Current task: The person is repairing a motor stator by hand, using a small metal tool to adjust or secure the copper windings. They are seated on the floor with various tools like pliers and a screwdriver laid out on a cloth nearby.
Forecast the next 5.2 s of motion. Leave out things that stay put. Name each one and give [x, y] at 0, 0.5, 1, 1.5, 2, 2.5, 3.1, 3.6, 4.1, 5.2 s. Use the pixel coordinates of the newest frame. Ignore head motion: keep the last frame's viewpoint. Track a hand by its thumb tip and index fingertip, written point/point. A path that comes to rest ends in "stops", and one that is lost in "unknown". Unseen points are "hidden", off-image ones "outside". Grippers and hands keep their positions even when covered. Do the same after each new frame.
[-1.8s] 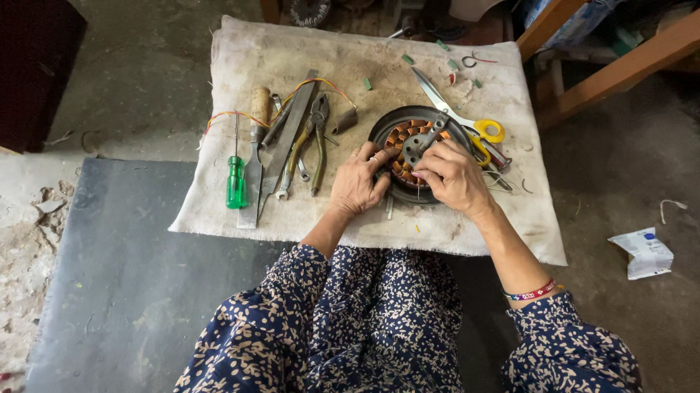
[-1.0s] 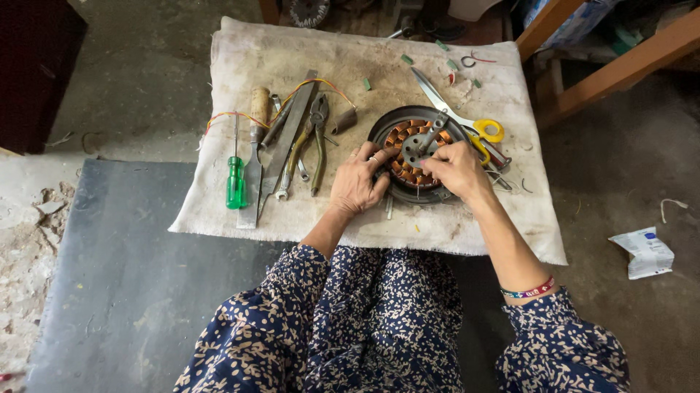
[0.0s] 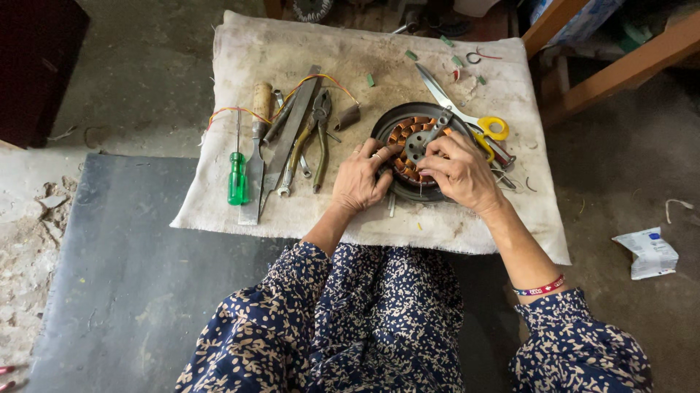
right hand: [423, 174]/[422, 166] [425, 168]/[422, 160] [427, 169]/[425, 164] [426, 165]/[423, 162] [418, 167]/[427, 164] [417, 166]/[428, 171] [425, 169]/[434, 157] [421, 165]/[431, 164] stops

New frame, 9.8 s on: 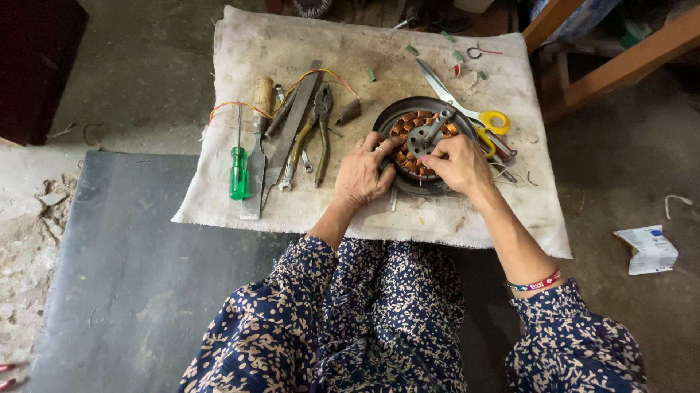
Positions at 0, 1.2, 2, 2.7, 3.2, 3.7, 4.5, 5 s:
right hand: [423, 160]/[433, 164] [429, 164]/[425, 158] [424, 168]/[424, 160] [423, 154]/[428, 143] [432, 168]/[425, 154] [425, 164]/[423, 157] [423, 157]/[429, 160] [429, 154]/[429, 162]

